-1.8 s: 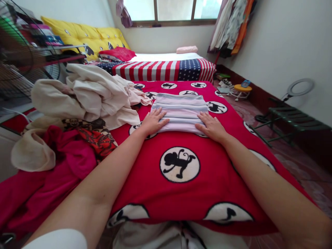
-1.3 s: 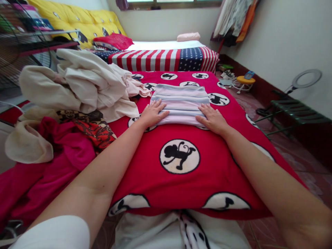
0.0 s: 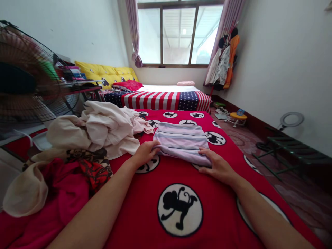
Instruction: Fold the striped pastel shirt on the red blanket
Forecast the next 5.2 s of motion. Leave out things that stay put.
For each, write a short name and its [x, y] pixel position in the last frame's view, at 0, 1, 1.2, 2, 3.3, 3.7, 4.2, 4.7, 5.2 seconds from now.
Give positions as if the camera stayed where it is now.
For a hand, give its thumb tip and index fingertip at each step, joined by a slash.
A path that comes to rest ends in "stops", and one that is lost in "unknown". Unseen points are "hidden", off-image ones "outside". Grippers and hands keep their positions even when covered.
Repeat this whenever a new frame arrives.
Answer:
striped pastel shirt: [181, 142] [182, 140] [187, 143] [193, 151] [191, 147] [191, 149] [196, 153] [207, 167] [207, 172]
left hand: [160, 151]/[161, 148] [160, 148]/[163, 145] [172, 158]/[175, 155] [184, 170]/[191, 166] [170, 153]/[173, 142] [164, 155]/[174, 145] [168, 158]/[176, 156] [196, 207]/[203, 197] [162, 181]/[178, 166]
right hand: [201, 164]/[199, 152] [209, 153]/[204, 149] [217, 151]/[212, 147] [219, 160]/[214, 146] [202, 148]/[199, 147] [195, 167]/[190, 164] [208, 176]/[193, 171] [246, 198]/[231, 187] [237, 209]/[225, 195]

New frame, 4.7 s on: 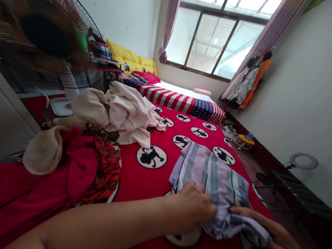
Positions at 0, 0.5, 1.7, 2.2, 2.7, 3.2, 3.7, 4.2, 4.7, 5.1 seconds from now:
striped pastel shirt: [213, 183] [214, 188] [218, 172] [234, 144] [217, 170] [196, 175] [200, 171] [195, 172] [196, 171] [200, 172]
left hand: [196, 221]/[206, 214] [167, 183]/[185, 173] [189, 169]/[186, 168] [205, 117]/[204, 117] [193, 125]/[191, 122] [173, 140]/[167, 141] [167, 167]/[164, 164] [174, 167]/[173, 167] [175, 159]/[182, 155] [177, 169]/[188, 162]
right hand: [252, 230]/[236, 213] [240, 238]/[228, 219] [240, 175]/[240, 173] [274, 133]/[277, 131] [246, 135]/[248, 133] [217, 158]/[216, 156] [184, 159]/[186, 163] [206, 154]/[203, 154] [207, 155]/[204, 155] [197, 157]/[201, 148]

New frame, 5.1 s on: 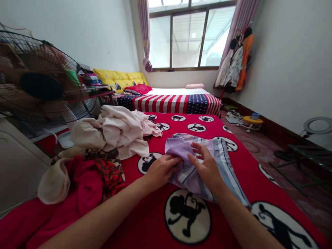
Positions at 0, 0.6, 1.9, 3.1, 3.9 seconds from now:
striped pastel shirt: [200, 166] [198, 161] [196, 166] [193, 167] [192, 168]
left hand: [175, 169]/[184, 160] [174, 184]/[175, 178] [179, 177]/[185, 165] [158, 157]/[161, 153] [175, 140]/[177, 137]
right hand: [189, 153]/[192, 144] [190, 166]/[189, 165] [194, 154]/[195, 154] [222, 184]/[223, 179] [216, 146]/[214, 139]

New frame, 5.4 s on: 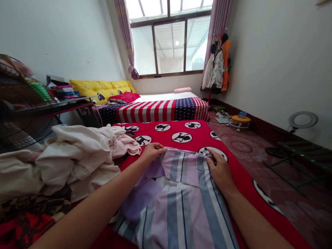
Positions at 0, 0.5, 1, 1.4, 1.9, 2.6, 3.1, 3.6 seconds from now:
striped pastel shirt: [176, 196] [177, 196] [176, 198] [178, 197] [174, 199] [174, 200] [175, 198] [178, 204]
left hand: [167, 150]/[164, 152] [163, 144]/[160, 147] [163, 146]/[163, 143] [152, 210]/[156, 183] [138, 192]/[138, 176] [144, 208]/[139, 199] [142, 197]/[139, 174] [140, 207]/[142, 175]
right hand: [208, 157]/[207, 150] [209, 154]/[211, 154] [211, 157]/[212, 153] [211, 157]/[215, 152] [213, 170]/[217, 170] [200, 208]/[206, 188] [209, 197]/[205, 182] [209, 175]/[213, 176]

